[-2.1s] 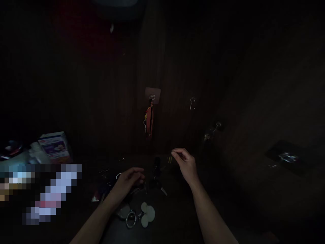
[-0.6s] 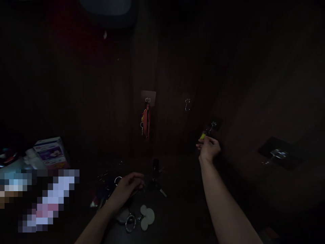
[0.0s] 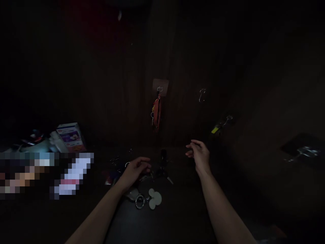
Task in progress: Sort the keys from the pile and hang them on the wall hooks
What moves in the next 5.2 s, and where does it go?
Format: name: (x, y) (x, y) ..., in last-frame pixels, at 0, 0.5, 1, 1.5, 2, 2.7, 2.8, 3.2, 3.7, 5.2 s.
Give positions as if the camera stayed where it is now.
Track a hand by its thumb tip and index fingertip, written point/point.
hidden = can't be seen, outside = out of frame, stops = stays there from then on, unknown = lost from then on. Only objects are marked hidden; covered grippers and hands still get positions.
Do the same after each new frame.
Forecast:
small bunch of silver keys: hidden (141, 171) (141, 171) (141, 171) (144, 168) (148, 167) (150, 166) (154, 165) (152, 165) (151, 167)
left hand: (147, 162)/(150, 161) (138, 156)/(138, 153) (139, 157)/(140, 154) (138, 164)/(141, 161) (142, 171)/(144, 167) (145, 170)/(146, 166) (147, 168)/(149, 163) (153, 164)/(159, 165) (155, 167)/(156, 167) (150, 160)/(150, 164)
right hand: (190, 142)/(192, 141) (171, 157)/(169, 156) (167, 163)/(160, 160) (166, 163)/(160, 158) (166, 160)/(160, 158) (155, 165)/(154, 167) (156, 164)/(154, 165) (158, 164)/(154, 162) (158, 164)/(154, 162) (155, 161)/(153, 164)

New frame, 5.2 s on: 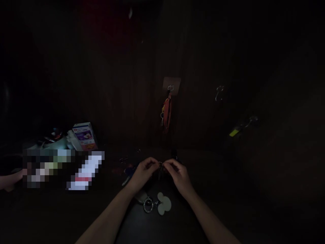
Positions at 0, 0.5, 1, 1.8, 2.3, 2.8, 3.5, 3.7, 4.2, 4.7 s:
small bunch of silver keys: (160, 170) (166, 163) (193, 150) (236, 134) (233, 131) (240, 132) stops
left hand: (159, 163)/(159, 167) (156, 160)/(159, 161) (160, 168)/(161, 167) (161, 169)/(163, 170) (161, 169)/(163, 171) (161, 170)/(163, 171) (160, 171)/(163, 172) (160, 170)/(163, 171) (146, 156)/(147, 154) (144, 161)/(150, 160)
right hand: (165, 164)/(163, 168) (171, 161)/(169, 163) (197, 152)/(195, 152) (245, 128)/(246, 130) (242, 127)/(244, 129) (240, 134)/(244, 129) (232, 142)/(243, 135) (224, 150)/(232, 143) (181, 158)/(178, 150) (159, 180)/(152, 174)

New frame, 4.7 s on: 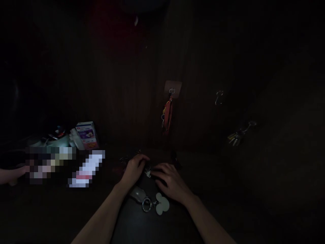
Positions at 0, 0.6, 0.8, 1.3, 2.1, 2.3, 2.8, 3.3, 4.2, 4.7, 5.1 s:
bunch of long silver keys: (148, 173) (155, 174) (154, 172) (156, 166) (161, 172) (161, 174) (160, 173) (177, 160) (230, 133) (228, 135) (231, 134)
left hand: (143, 161)/(149, 161) (154, 175)/(158, 172) (154, 175)/(157, 173) (154, 163)/(154, 164) (158, 163)/(161, 163) (158, 163)/(158, 167) (157, 163)/(156, 168) (153, 161)/(154, 162) (158, 167)/(160, 169) stops
right hand: (158, 181)/(151, 174) (160, 176)/(157, 171) (160, 175)/(156, 168) (161, 170)/(159, 166) (162, 166)/(158, 171) (164, 164)/(157, 172) (162, 164)/(157, 173) (179, 155)/(173, 156) (238, 130)/(237, 128) (231, 130)/(229, 132) (216, 143)/(220, 142)

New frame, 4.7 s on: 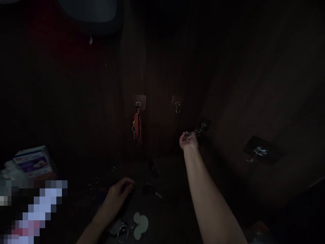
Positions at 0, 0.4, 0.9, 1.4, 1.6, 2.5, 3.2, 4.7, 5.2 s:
black-headed key: (152, 190) (152, 190) (152, 190) (152, 190) (152, 190) hidden hidden (148, 183) (152, 181)
left hand: (133, 184)/(135, 185) (132, 185)/(134, 186) (116, 174)/(117, 169) (101, 172)/(103, 166) (104, 173)/(107, 168) (126, 188)/(133, 184) (122, 186)/(125, 180) (123, 181)/(129, 175) (130, 186)/(137, 183)
right hand: (191, 132)/(190, 134) (183, 145)/(185, 143) (170, 162)/(173, 158) (156, 165)/(157, 162) (151, 168)/(151, 167) (145, 179)/(145, 182) (142, 181)/(140, 181) (147, 182)/(145, 180) (150, 181)/(147, 182)

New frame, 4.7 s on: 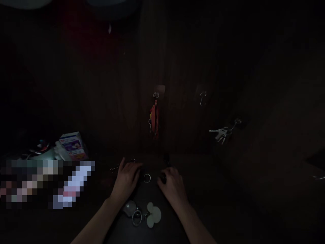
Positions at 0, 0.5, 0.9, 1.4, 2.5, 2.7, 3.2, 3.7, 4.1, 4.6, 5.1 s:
black-headed key: (163, 178) (166, 176) (165, 181) (147, 191) (264, 201) (282, 201) (282, 197) (285, 196) stops
left hand: (138, 171)/(144, 167) (144, 177)/(151, 176) (146, 185)/(152, 185) (147, 179)/(153, 178) (147, 178)/(151, 176) (149, 180)/(153, 179) (149, 181)/(153, 182) (139, 170)/(143, 167) (123, 163)/(128, 162) (123, 166)/(128, 164) (131, 169)/(136, 168)
right hand: (161, 176)/(160, 174) (165, 176)/(161, 176) (169, 183)/(163, 181) (152, 181)/(150, 179) (267, 184)/(268, 184) (292, 181)/(294, 182) (305, 189)/(298, 186) (259, 192)/(250, 187) (173, 172)/(174, 168) (150, 186)/(144, 180) (151, 183)/(147, 176)

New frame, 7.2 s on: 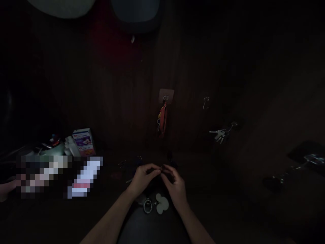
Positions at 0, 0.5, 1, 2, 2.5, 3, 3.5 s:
red fob with silver ring: (163, 170) (172, 167) (176, 154) (168, 114) (167, 119) (170, 131) (164, 129)
left hand: (160, 170)/(162, 170) (158, 174)/(163, 171) (150, 166)/(155, 166) (149, 167)/(155, 168) stops
right hand: (162, 174)/(164, 166) (172, 168)/(173, 162) (173, 142)/(175, 137) (162, 109)/(164, 108) (163, 117)/(166, 114) (175, 125)/(171, 122) (163, 119)/(167, 116)

